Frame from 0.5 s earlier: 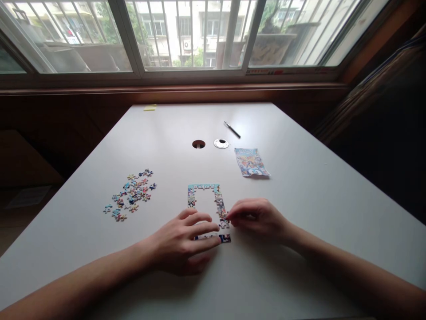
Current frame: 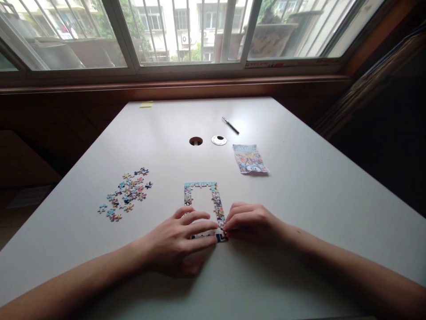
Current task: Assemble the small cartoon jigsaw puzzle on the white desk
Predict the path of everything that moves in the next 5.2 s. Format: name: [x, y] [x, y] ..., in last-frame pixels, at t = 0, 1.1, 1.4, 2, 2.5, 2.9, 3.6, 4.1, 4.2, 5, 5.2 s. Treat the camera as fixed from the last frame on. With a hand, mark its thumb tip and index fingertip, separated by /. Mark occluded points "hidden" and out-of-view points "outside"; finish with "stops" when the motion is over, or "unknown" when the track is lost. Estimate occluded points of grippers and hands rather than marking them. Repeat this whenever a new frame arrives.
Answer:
left hand: [202, 257]/[221, 240] [202, 259]/[221, 240] [202, 260]/[220, 240] [202, 261]/[221, 242] [204, 259]/[223, 240] [204, 258]/[224, 240] [192, 241]/[197, 192] [190, 241]/[195, 189] [190, 243]/[194, 191] [191, 243]/[195, 198] [191, 244]/[195, 199]
right hand: [230, 235]/[226, 234] [234, 231]/[228, 233] [233, 235]/[228, 234] [233, 232]/[224, 232] [232, 233]/[224, 234] [233, 236]/[225, 235] [221, 238]/[212, 198] [224, 232]/[215, 199] [224, 232]/[216, 198] stops

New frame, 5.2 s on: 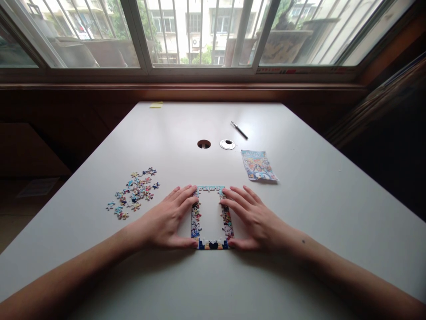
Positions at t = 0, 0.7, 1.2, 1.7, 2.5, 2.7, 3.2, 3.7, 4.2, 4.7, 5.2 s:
right hand: [231, 242]/[220, 204] [230, 242]/[221, 204] [230, 243]/[221, 203] [232, 243]/[222, 204] [230, 240]/[221, 204] [230, 240]/[222, 204] [232, 241]/[223, 202] [232, 241]/[224, 204] [232, 241]/[223, 202] [233, 218]/[231, 199] [234, 216]/[232, 198]

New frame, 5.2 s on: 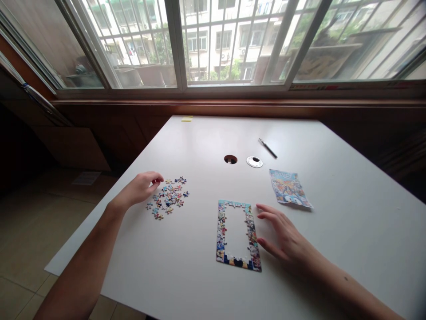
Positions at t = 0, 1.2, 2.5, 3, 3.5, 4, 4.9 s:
pile of loose jigsaw pieces: [167, 197] [171, 197] [203, 186] [200, 190] stops
left hand: [162, 183]/[165, 184] [161, 222]/[174, 182] [208, 203]/[210, 200] [201, 203]/[205, 200] [183, 204]/[184, 201] [180, 196]/[181, 199] [176, 194]/[174, 195]

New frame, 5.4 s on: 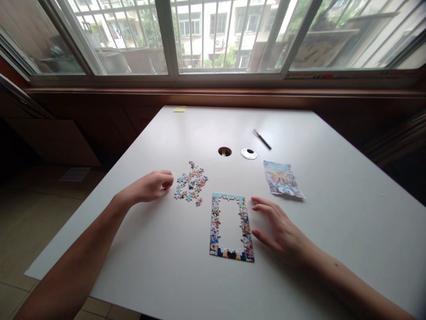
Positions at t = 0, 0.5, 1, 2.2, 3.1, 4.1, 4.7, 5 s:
yellowish jigsaw piece: hidden hidden hidden [216, 193] [211, 186] [184, 173] stops
left hand: [167, 188]/[163, 191] [168, 187]/[163, 191] [190, 187]/[198, 172] [214, 199]/[214, 191] [207, 189]/[208, 182] [173, 180]/[178, 181] [167, 180]/[168, 181] [163, 178]/[163, 183]
right hand: [255, 229]/[253, 210] [255, 228]/[253, 210] [254, 229]/[252, 210] [245, 210]/[245, 207] [227, 203]/[225, 192] [240, 188]/[238, 188] stops

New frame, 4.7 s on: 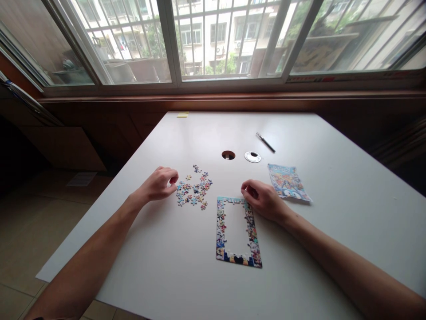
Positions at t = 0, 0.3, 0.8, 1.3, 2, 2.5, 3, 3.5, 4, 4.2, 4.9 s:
light blue jigsaw piece: [180, 203] [180, 203] [180, 203] [180, 203] [181, 206] [181, 207] [226, 204] stops
left hand: [173, 184]/[173, 185] [168, 182]/[169, 187] [169, 183]/[168, 189] [169, 184]/[167, 190] [180, 206]/[184, 207] [182, 208]/[182, 211] [227, 209]/[223, 203] [226, 212]/[223, 206] [216, 204]/[223, 205] stops
right hand: [245, 191]/[243, 192] [245, 191]/[243, 192] [245, 191]/[244, 192] [246, 191]/[244, 192] [245, 191]/[244, 192] [244, 191]/[243, 192] [234, 210]/[234, 203] [234, 206]/[232, 207] stops

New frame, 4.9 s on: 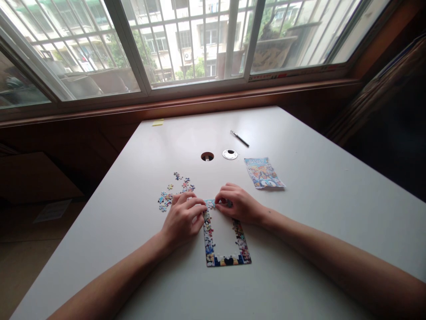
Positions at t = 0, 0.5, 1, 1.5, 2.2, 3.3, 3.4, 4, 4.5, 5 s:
light blue jigsaw piece: [212, 205] [213, 202] [210, 211] [209, 214] [213, 206] stops
right hand: [219, 204]/[218, 206] [219, 203]/[219, 205] [216, 217]/[211, 216] [216, 220]/[210, 216] [218, 207]/[217, 204] [216, 207]/[213, 207] [216, 208]/[213, 207] [221, 198]/[215, 200] [225, 199]/[218, 198] [225, 195]/[219, 196]

